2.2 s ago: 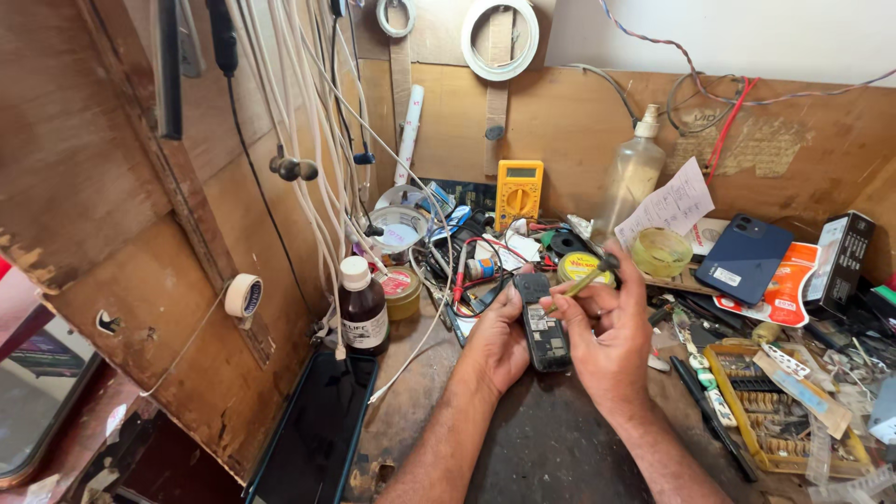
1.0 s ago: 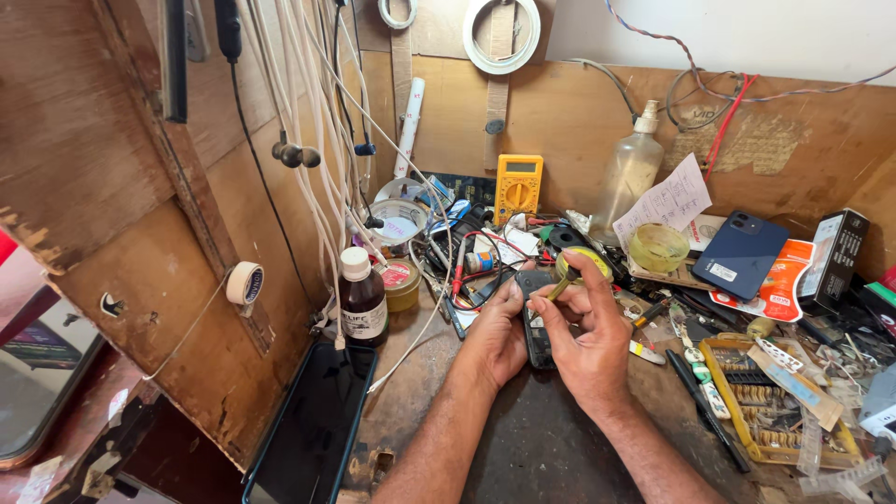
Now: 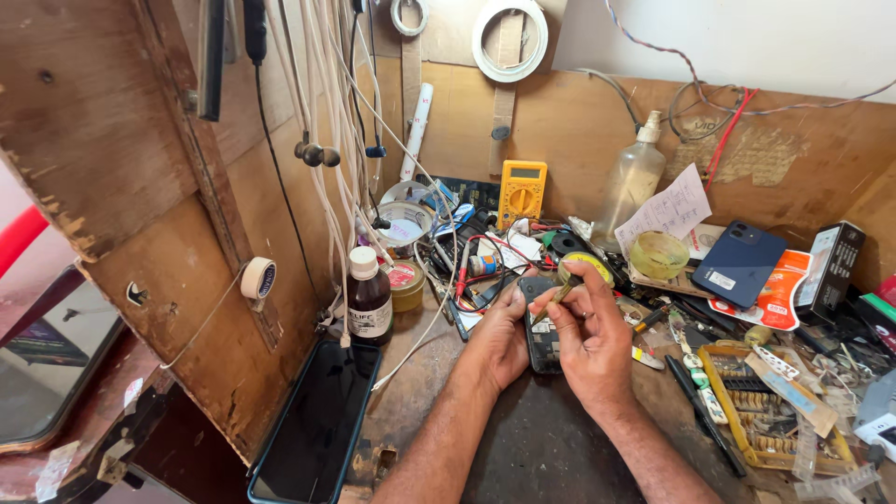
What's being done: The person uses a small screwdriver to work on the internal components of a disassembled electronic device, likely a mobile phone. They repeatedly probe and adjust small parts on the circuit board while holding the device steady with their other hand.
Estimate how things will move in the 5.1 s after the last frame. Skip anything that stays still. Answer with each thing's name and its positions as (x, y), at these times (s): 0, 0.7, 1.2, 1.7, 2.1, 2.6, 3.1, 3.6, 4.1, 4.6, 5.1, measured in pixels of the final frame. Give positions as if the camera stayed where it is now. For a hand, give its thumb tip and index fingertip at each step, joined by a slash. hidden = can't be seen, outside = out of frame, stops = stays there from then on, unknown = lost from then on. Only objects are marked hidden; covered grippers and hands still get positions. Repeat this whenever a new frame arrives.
small yellow-green screwdriver with black cap: (559, 295) (560, 299) (578, 293) (552, 315) (547, 321) (552, 318) (552, 321) (552, 324) (557, 327) hidden hidden
right hand: (550, 307)/(568, 260) (543, 309)/(570, 263) (563, 300)/(577, 277) (552, 310)/(570, 315) (559, 334)/(560, 321) (564, 325)/(565, 321) (562, 340)/(561, 324) (555, 334)/(568, 334) (552, 340)/(556, 331) (546, 331)/(573, 332) (575, 340)/(576, 331)

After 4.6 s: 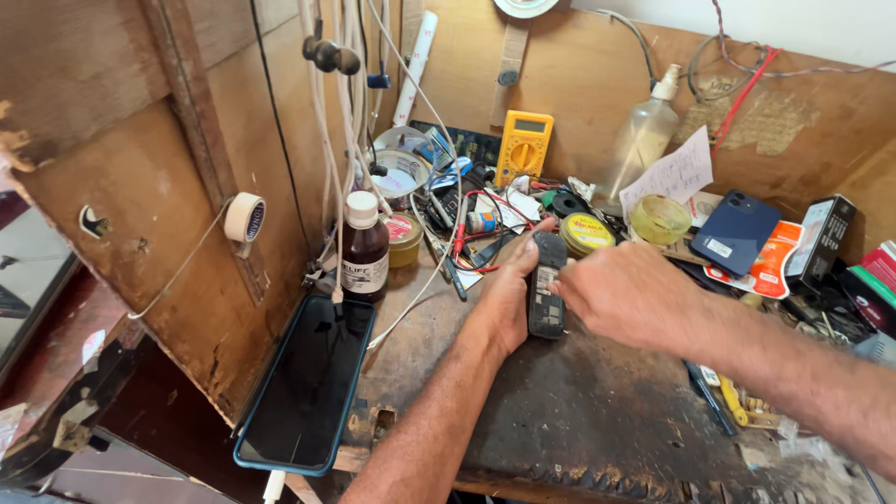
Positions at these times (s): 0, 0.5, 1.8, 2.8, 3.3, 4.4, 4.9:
small yellow-green screwdriver with black cap: hidden hidden hidden (569, 251) (568, 253) (603, 290) (586, 289)
left hand: (533, 236)/(558, 213) (533, 241)/(559, 224) (520, 238)/(549, 222) (515, 245)/(536, 225) (516, 247)/(539, 228) (535, 231)/(564, 220) (539, 237)/(568, 228)
right hand: (560, 292)/(587, 294) (588, 303)/(589, 293) (558, 278)/(538, 238) (547, 262)/(588, 213) (552, 265)/(586, 218) (575, 291)/(575, 293) (582, 300)/(585, 293)

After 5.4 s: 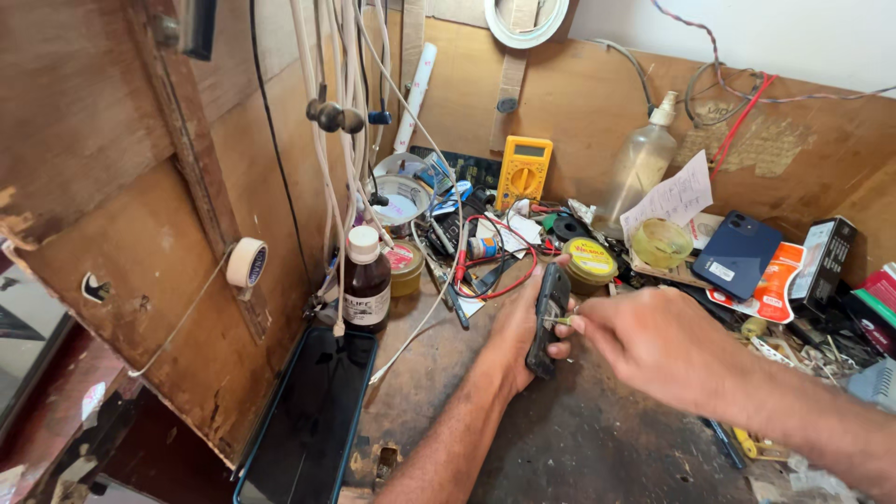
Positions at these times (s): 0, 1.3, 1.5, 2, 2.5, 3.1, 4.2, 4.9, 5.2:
small black phone with back cover removed: (547, 321) (549, 321) (549, 319) (548, 322) (551, 323) (547, 321) (543, 318) (539, 291) (534, 293)
small yellow-green screwdriver with black cap: (571, 322) (573, 323) (570, 322) (553, 319) (568, 321) (547, 318) (564, 311) (558, 283) (559, 288)
left hand: (536, 268)/(563, 256) (537, 270)/(561, 257) (536, 269)/(565, 259) (537, 271)/(570, 265) (539, 270)/(569, 262) (533, 270)/(565, 264) (530, 270)/(558, 264) (531, 244)/(560, 241) (522, 248)/(553, 245)
right hand: (582, 326)/(593, 330) (573, 330)/(577, 341) (564, 329)/(560, 348) (574, 342)/(570, 307) (568, 325)/(570, 341) (569, 339)/(565, 303) (570, 322)/(560, 306) (575, 279)/(581, 282) (557, 320)/(568, 288)

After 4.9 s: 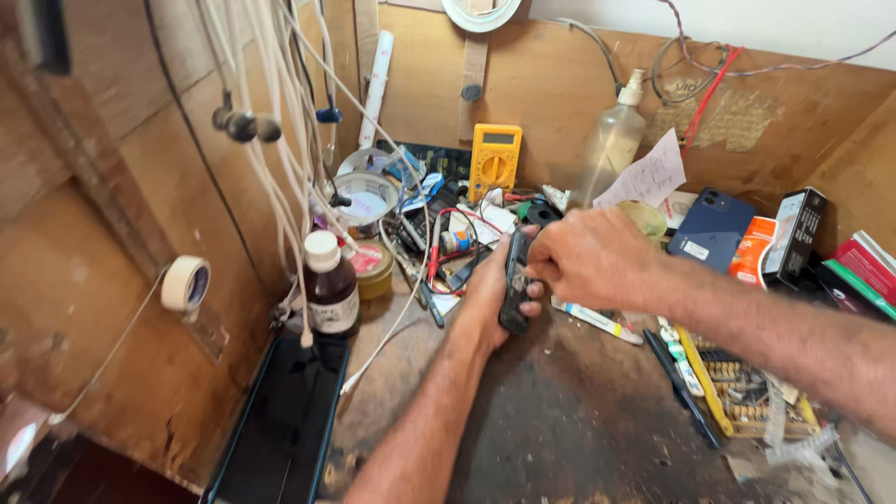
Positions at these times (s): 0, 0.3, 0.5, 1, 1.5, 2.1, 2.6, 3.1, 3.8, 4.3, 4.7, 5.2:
small black phone with back cover removed: (517, 283) (512, 285) (513, 286) (521, 296) (521, 294) (525, 301) stops
small yellow-green screwdriver with black cap: (532, 276) (533, 281) (534, 284) (536, 292) (543, 295) (550, 299) (565, 304) (533, 307) (565, 306) (543, 305) (549, 305) (534, 302)
left hand: (506, 236)/(535, 231) (497, 241)/(529, 234) (498, 242)/(530, 236) (508, 246)/(539, 240) (504, 242)/(540, 239) (511, 241)/(542, 241) (519, 245)/(550, 246) (514, 245)/(549, 246) (522, 244)/(553, 249) (522, 241)/(556, 246) (522, 245)/(552, 247) (516, 244)/(548, 247)
right hand: (548, 271)/(555, 272) (533, 313)/(542, 280) (533, 317)/(544, 284) (551, 298)/(547, 296) (539, 325)/(549, 290) (547, 286)/(565, 318) (560, 313)/(556, 306) (549, 328)/(563, 307) (545, 311)/(544, 297) (549, 331)/(556, 296) (550, 312)/(556, 329) (569, 327)/(550, 289)

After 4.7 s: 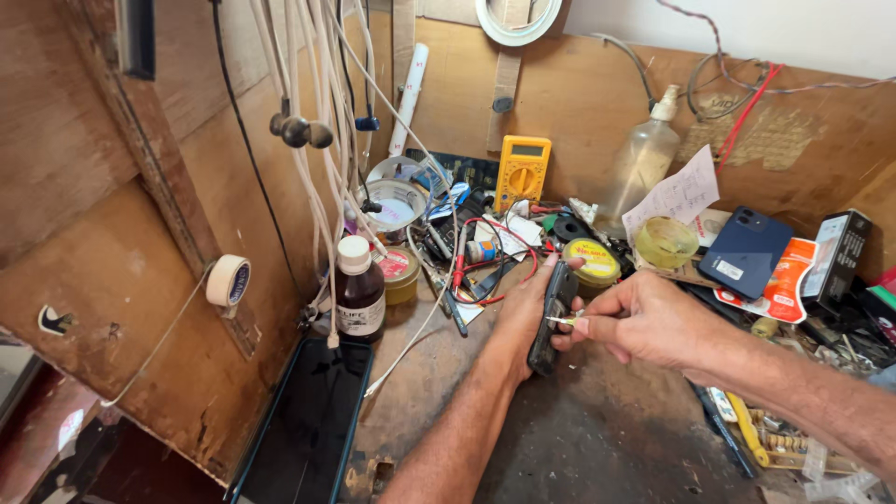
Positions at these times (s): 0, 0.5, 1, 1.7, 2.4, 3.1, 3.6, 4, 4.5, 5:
small yellow-green screwdriver with black cap: (574, 321) (560, 317) (577, 324) (568, 320) (578, 322) (560, 318) (583, 325) (579, 324) (625, 349) (579, 327)
right hand: (576, 327)/(580, 345) (596, 344)/(577, 304) (592, 323)/(588, 333) (591, 343)/(578, 314) (571, 327)/(571, 345) (600, 342)/(569, 300) (580, 331)/(578, 334) (571, 328)/(572, 336) (590, 336)/(584, 351) (570, 333)/(564, 330)

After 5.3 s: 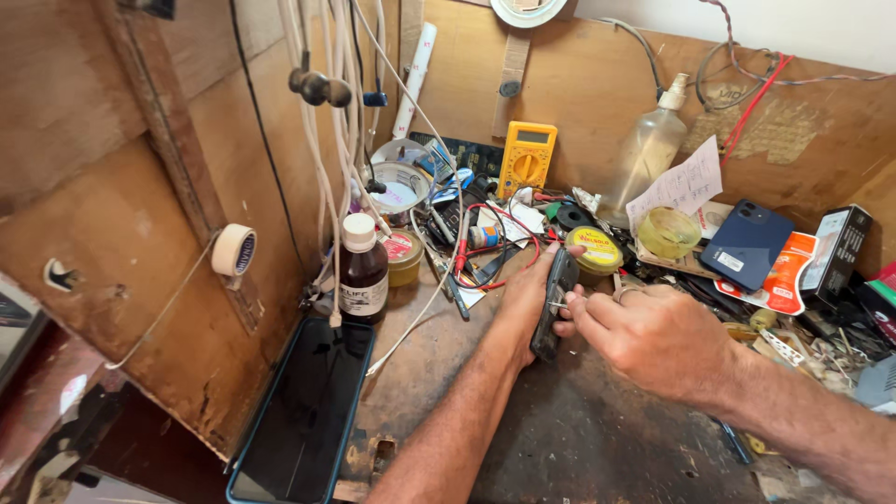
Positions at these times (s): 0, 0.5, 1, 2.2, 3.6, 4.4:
small black phone with back cover removed: (554, 305) (558, 304) (556, 305) (555, 305) (554, 302) (563, 284)
small yellow-green screwdriver with black cap: (566, 307) (576, 306) (565, 305) (564, 302) (574, 301) (640, 354)
left hand: (550, 246)/(581, 249) (554, 244)/(583, 248) (551, 245)/(583, 248) (547, 245)/(577, 248) (546, 248)/(574, 248) (542, 235)/(565, 214)
right hand: (597, 331)/(580, 299) (574, 315)/(571, 320) (580, 328)/(582, 290) (595, 325)/(582, 289) (605, 325)/(584, 291) (630, 353)/(641, 346)

